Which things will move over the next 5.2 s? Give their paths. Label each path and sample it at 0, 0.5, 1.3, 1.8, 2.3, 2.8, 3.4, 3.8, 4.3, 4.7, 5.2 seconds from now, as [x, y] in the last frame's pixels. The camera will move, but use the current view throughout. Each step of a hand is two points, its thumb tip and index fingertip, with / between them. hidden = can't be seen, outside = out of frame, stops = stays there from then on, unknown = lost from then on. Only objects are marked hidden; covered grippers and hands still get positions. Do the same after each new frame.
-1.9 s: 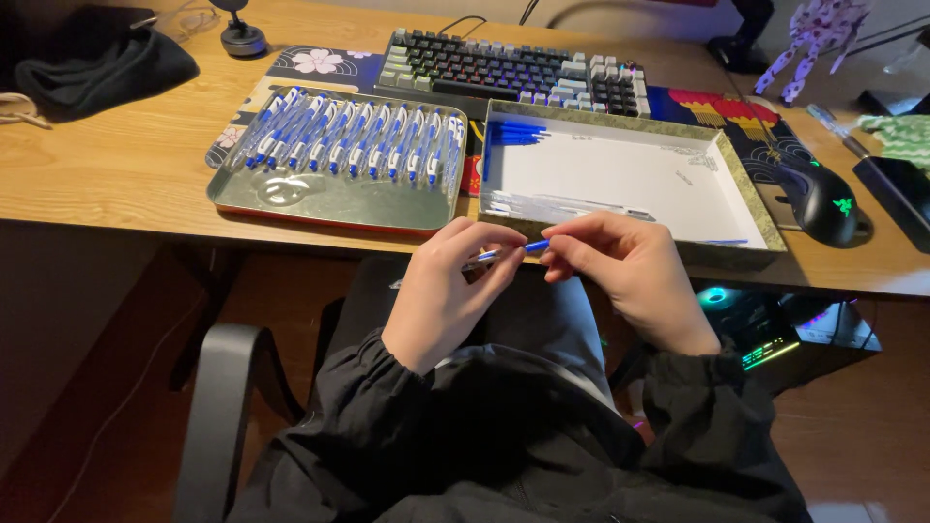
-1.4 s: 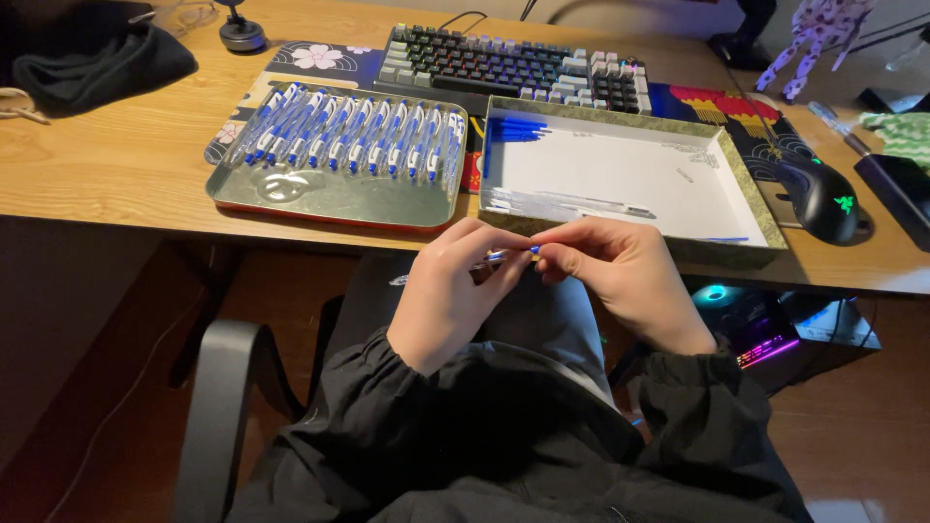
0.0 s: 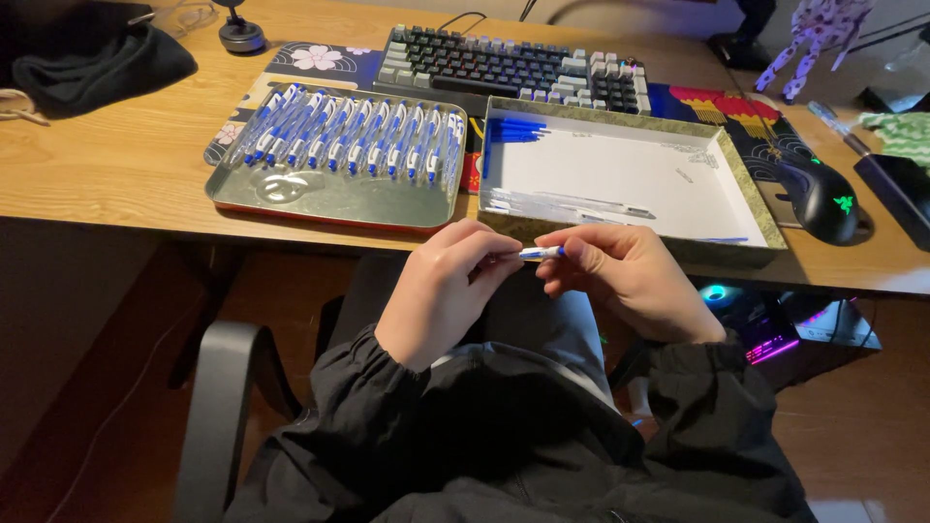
clear pen with white clip: [503, 257] [505, 262] [509, 266] [514, 268] [515, 269] [387, 161] [300, 108] [285, 134] [278, 124] hidden hidden
left hand: [514, 261]/[516, 253] [518, 267]/[524, 257] [523, 270]/[525, 263] [534, 273]/[538, 264] [537, 279]/[530, 271] [401, 172]/[394, 163] [295, 150]/[291, 115] [297, 142]/[307, 137] [303, 145]/[302, 143] [325, 134]/[313, 134] [440, 192]/[443, 187]
right hand: [568, 244]/[545, 245] [566, 253]/[551, 253] [561, 261]/[553, 258] [535, 235]/[539, 186] [526, 260]/[536, 188] [610, 198]/[623, 158] [599, 206]/[611, 164] [595, 207]/[605, 168] [598, 206]/[602, 170] [630, 176]/[614, 175] [637, 210]/[649, 212]

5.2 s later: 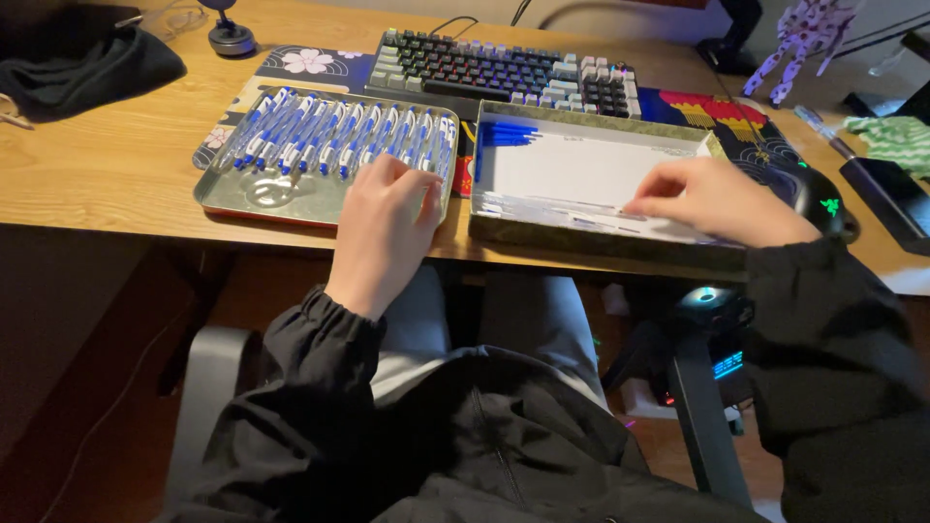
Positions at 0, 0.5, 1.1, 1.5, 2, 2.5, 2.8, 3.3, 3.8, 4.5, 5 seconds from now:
clear pen barrel with white clip: [570, 205] [573, 205] [614, 173] [504, 289] [490, 273] [498, 289] [497, 292] [505, 308] [497, 284] [476, 271] [481, 274]
small metal spring: hidden hidden hidden hidden hidden hidden hidden [580, 165] [597, 171] [534, 236] hidden
left hand: [431, 195]/[434, 190] [464, 249]/[472, 242] [463, 248]/[471, 243] [522, 272]/[551, 246] [507, 268]/[522, 248] [516, 283]/[527, 264] [516, 290]/[530, 274] [528, 305]/[543, 295] [518, 283]/[537, 256] [509, 261]/[518, 249] [518, 266]/[524, 255]
right hand: [628, 212]/[639, 214] [635, 212]/[641, 212] [632, 181]/[628, 176] [553, 256]/[546, 251] [629, 229]/[629, 232] [575, 161]/[568, 140] [567, 160]/[563, 141] [592, 169]/[577, 162] [607, 173]/[593, 158] [536, 240]/[532, 222] [547, 256]/[536, 244]

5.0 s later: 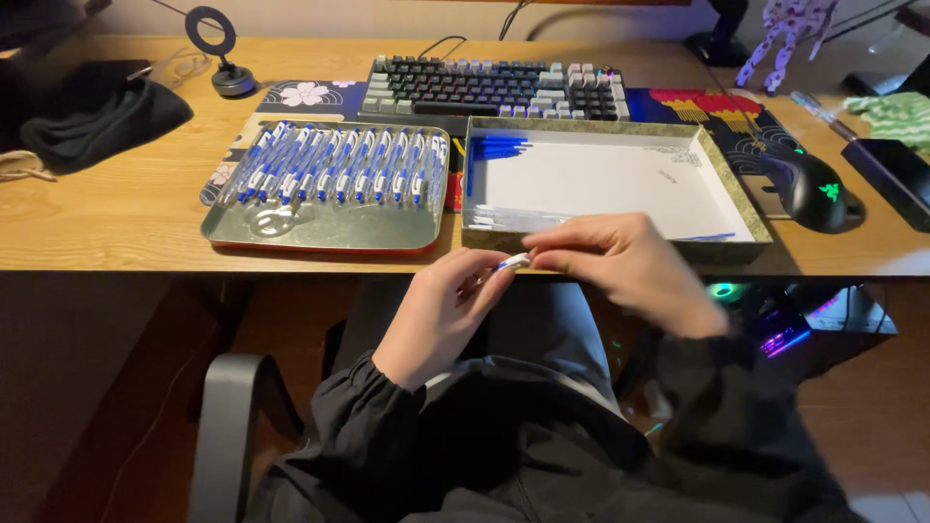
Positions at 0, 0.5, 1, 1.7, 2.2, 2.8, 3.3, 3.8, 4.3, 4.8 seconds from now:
clear pen barrel with white clip: [475, 286] [471, 289] [471, 291] [477, 299] [471, 287] [467, 285] [463, 291] [453, 286] stops
thin blue ink refill: hidden hidden hidden [717, 241] [695, 146] [654, 198] [560, 211] [542, 223] [531, 231] [499, 259]
left hand: [508, 276]/[514, 264] [508, 280]/[510, 274] [509, 283]/[512, 279] [515, 294]/[516, 293] [510, 280]/[515, 273] [503, 275]/[521, 254] [496, 283]/[515, 262] [492, 270]/[496, 256] stops
right hand: [535, 264]/[524, 253] [669, 238]/[668, 242] [687, 242]/[684, 249] [684, 242]/[686, 251] [701, 157]/[697, 152] [639, 188]/[620, 168] [550, 221]/[539, 211] [528, 229]/[525, 223] [531, 235]/[565, 177] [537, 226]/[542, 215]

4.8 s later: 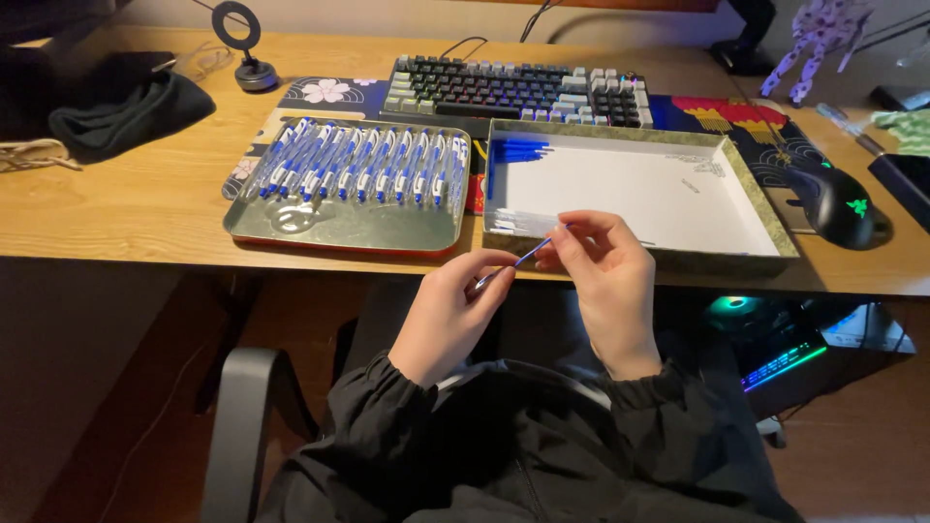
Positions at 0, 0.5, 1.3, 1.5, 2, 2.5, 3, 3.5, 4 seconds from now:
clear pen barrel with white clip: [471, 292] [474, 288] [494, 230] [491, 231] [487, 228] [483, 227] [480, 231] [483, 239] [486, 238]
thin blue ink refill: [520, 261] [503, 271] hidden hidden hidden hidden hidden hidden hidden
blue pen plunger: hidden hidden hidden hidden hidden [523, 165] [551, 134] [559, 171] [550, 181]
left hand: [511, 274]/[521, 259] [515, 273]/[525, 253] [528, 217]/[531, 199] [528, 216]/[529, 200] [525, 211]/[526, 194] [518, 214]/[525, 195] [512, 218]/[514, 195] [522, 219]/[532, 191] [524, 221]/[532, 193]
right hand: [560, 230]/[565, 219] [540, 240]/[543, 232] [588, 167]/[575, 161] [609, 162]/[601, 154] [529, 175]/[531, 181] [535, 173]/[534, 168] [557, 157]/[549, 127] [542, 179]/[542, 171] [530, 190]/[536, 182]

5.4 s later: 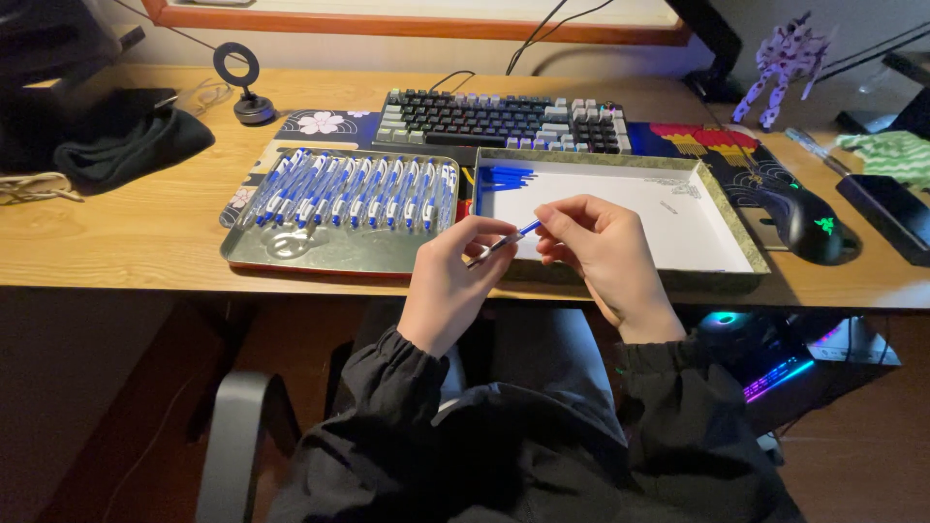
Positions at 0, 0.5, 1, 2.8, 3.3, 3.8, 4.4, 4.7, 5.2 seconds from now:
clear pen barrel with white clip: [474, 261] [468, 240] [473, 230] [449, 358] [480, 364] [474, 365] [494, 291] [485, 310] [483, 314]
blue pen plunger: [529, 228] [516, 219] [512, 211] [489, 337] [517, 347] [516, 346] hidden hidden hidden
left hand: [512, 252]/[516, 232] [507, 232]/[514, 211] [507, 223]/[515, 205] [476, 352]/[486, 339] [506, 362]/[516, 341] [501, 361]/[516, 341] [542, 298]/[553, 268] [532, 323]/[555, 295] [543, 325]/[544, 307]
right hand: [538, 210]/[537, 215] [524, 203]/[526, 212] [517, 211]/[507, 205] unknown

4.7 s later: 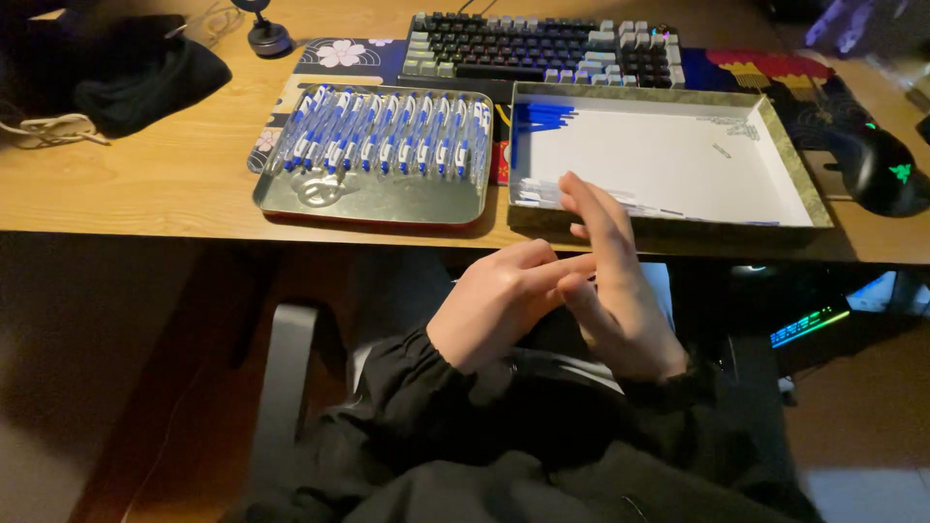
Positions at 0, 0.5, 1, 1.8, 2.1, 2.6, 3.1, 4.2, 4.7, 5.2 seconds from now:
clear pen barrel with white clip: [530, 278] [527, 280] [376, 162] [336, 129] [340, 128] hidden hidden hidden hidden hidden
clear pen barrel with white clip: hidden hidden hidden hidden hidden hidden [580, 196] [532, 150] [494, 219] [516, 245]
left hand: [575, 290]/[602, 262] [588, 293]/[590, 274] [397, 152]/[400, 155] [343, 96]/[350, 115] [354, 112]/[357, 121] [485, 173]/[506, 157] [519, 223]/[533, 208] [503, 198]/[497, 175] [479, 182]/[485, 189] [539, 231]/[542, 233]
right hand: [573, 287]/[565, 185] [588, 255]/[570, 189] [566, 251]/[572, 194] [550, 273]/[528, 251] [542, 287]/[519, 271] [578, 170]/[571, 155] [561, 197]/[558, 184] [700, 186]/[715, 183] [721, 166]/[727, 162] [733, 161]/[742, 173]

